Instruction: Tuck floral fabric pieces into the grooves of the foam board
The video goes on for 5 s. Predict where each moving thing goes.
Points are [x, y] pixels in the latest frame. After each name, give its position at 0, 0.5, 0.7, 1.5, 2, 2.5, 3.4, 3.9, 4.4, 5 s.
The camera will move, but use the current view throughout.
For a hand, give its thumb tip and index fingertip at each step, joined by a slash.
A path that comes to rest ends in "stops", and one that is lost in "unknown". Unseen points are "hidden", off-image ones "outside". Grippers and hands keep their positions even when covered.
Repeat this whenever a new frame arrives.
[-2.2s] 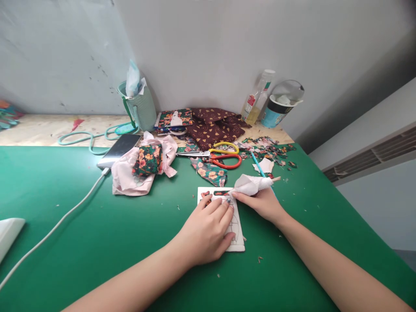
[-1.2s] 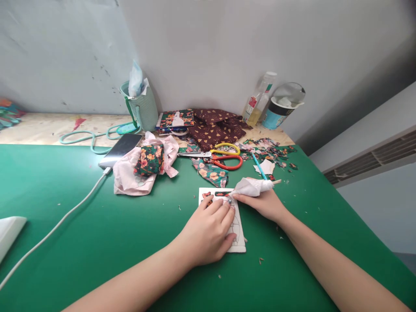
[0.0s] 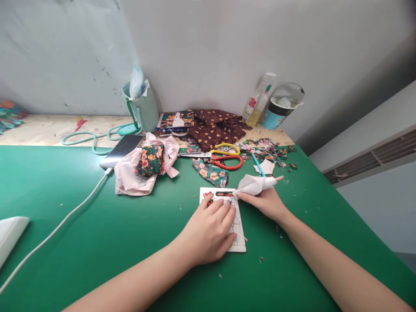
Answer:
white foam board with floral fabric inlays: [222, 219] [222, 219] [222, 219] [222, 219] [220, 220] [211, 216] [207, 197] [211, 195] stops
pointed tucking tool wrapped in white tissue: [257, 185] [258, 185] [258, 185] [259, 183] [263, 179] [263, 179] [264, 176] [258, 182] [251, 183] [249, 184]
left hand: [237, 234]/[237, 210] [237, 234]/[237, 210] [237, 235]/[236, 210] [236, 234]/[236, 210] [238, 234]/[236, 210] [233, 232]/[221, 192] [222, 216]/[222, 182] [223, 215]/[224, 186] [219, 213]/[233, 193] [220, 212]/[233, 192]
right hand: [237, 194]/[240, 191] [238, 193]/[241, 192] [238, 193]/[241, 192] [240, 192]/[244, 191] [243, 186]/[246, 184] [242, 186]/[245, 186] [246, 182]/[248, 179] [243, 189]/[245, 177] [237, 193]/[242, 181] [235, 196]/[238, 181]

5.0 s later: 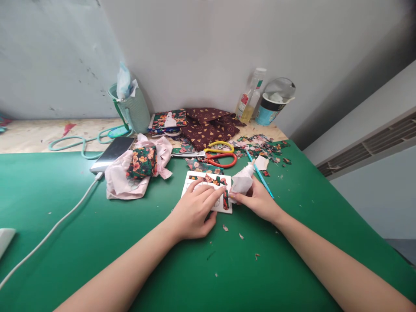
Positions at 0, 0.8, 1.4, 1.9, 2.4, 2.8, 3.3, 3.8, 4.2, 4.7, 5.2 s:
pointed tucking tool wrapped in white tissue: [242, 181] [238, 180] [246, 179] [250, 183] [250, 184] [250, 184] [249, 184] [249, 184] [250, 178] [246, 181] [235, 195]
left hand: [215, 211]/[227, 190] [214, 211]/[228, 188] [215, 208]/[222, 185] [214, 205]/[218, 183] [214, 206]/[219, 184] [214, 205]/[218, 184] [214, 205]/[219, 184] [214, 206]/[218, 184] [216, 205]/[219, 183] [220, 201]/[221, 186] [228, 191]/[223, 183]
right hand: [229, 194]/[232, 179] [228, 195]/[227, 180] [232, 191]/[232, 183] [233, 196]/[235, 191] [233, 197]/[234, 191] [233, 197]/[235, 193] [232, 197]/[234, 193] [232, 197]/[234, 193] [235, 189]/[238, 184] [235, 195]/[237, 191] [226, 207]/[224, 199]

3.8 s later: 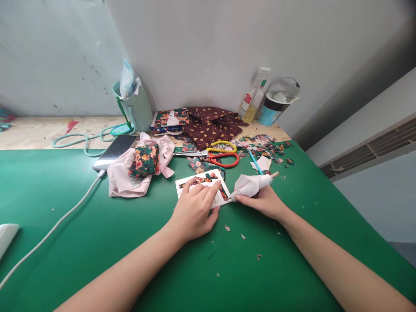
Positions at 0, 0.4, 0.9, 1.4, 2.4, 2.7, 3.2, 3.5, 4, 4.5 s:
pointed tucking tool wrapped in white tissue: [252, 185] [253, 178] [248, 181] [237, 195] [238, 191] [234, 193] [241, 186] [244, 184] [252, 177] [256, 177]
left hand: [216, 206]/[221, 184] [218, 205]/[221, 183] [222, 201]/[224, 186] [231, 190]/[226, 183] [235, 195]/[229, 184] [237, 195]/[230, 188] [234, 201]/[237, 196] [228, 193]/[233, 185] [216, 197]/[219, 187] [220, 213]/[217, 175]
right hand: [235, 197]/[236, 193] [237, 190]/[240, 184] [238, 195]/[239, 191] [229, 207]/[227, 199] [239, 192]/[231, 190] [235, 196]/[226, 191] [234, 197]/[229, 194] [234, 189]/[233, 189] [241, 181]/[243, 177] [244, 181]/[246, 175]

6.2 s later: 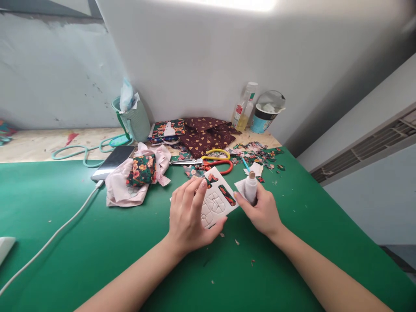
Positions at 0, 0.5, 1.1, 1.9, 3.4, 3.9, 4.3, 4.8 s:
left hand: [221, 215]/[206, 181] [220, 211]/[206, 179] [220, 213]/[212, 179] [222, 216]/[217, 183] [224, 218]/[220, 186] [223, 217]/[218, 187] [221, 214]/[215, 183] [221, 214]/[209, 180]
right hand: [234, 195]/[246, 198] [238, 193]/[249, 197] [228, 197]/[244, 195] [233, 189]/[244, 189] [234, 189]/[241, 186] [229, 196]/[239, 193] [234, 192]/[244, 193] [232, 201]/[245, 198]

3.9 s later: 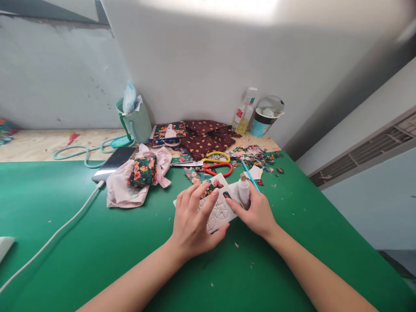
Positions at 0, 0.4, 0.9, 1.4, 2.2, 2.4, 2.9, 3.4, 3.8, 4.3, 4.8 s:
pointed tucking tool wrapped in white tissue: [244, 191] [249, 188] [248, 195] [255, 190] [250, 193] [249, 191] [251, 191] [259, 185] [263, 180] [247, 184] [248, 182]
left hand: [222, 220]/[219, 189] [221, 216]/[216, 185] [221, 216]/[210, 182] [219, 214]/[206, 180] [220, 213]/[208, 179] [220, 213]/[210, 180] [220, 213]/[208, 180] [219, 213]/[208, 180] [217, 219]/[216, 187] [220, 227]/[222, 199] [219, 228]/[222, 202]
right hand: [229, 198]/[239, 195] [234, 194]/[243, 195] [232, 203]/[245, 200] [238, 197]/[248, 197] [234, 200]/[245, 198] [234, 198]/[244, 198] [236, 197]/[246, 198] [243, 190]/[251, 190] [252, 182]/[252, 180] [238, 186]/[240, 182] [239, 185]/[239, 182]

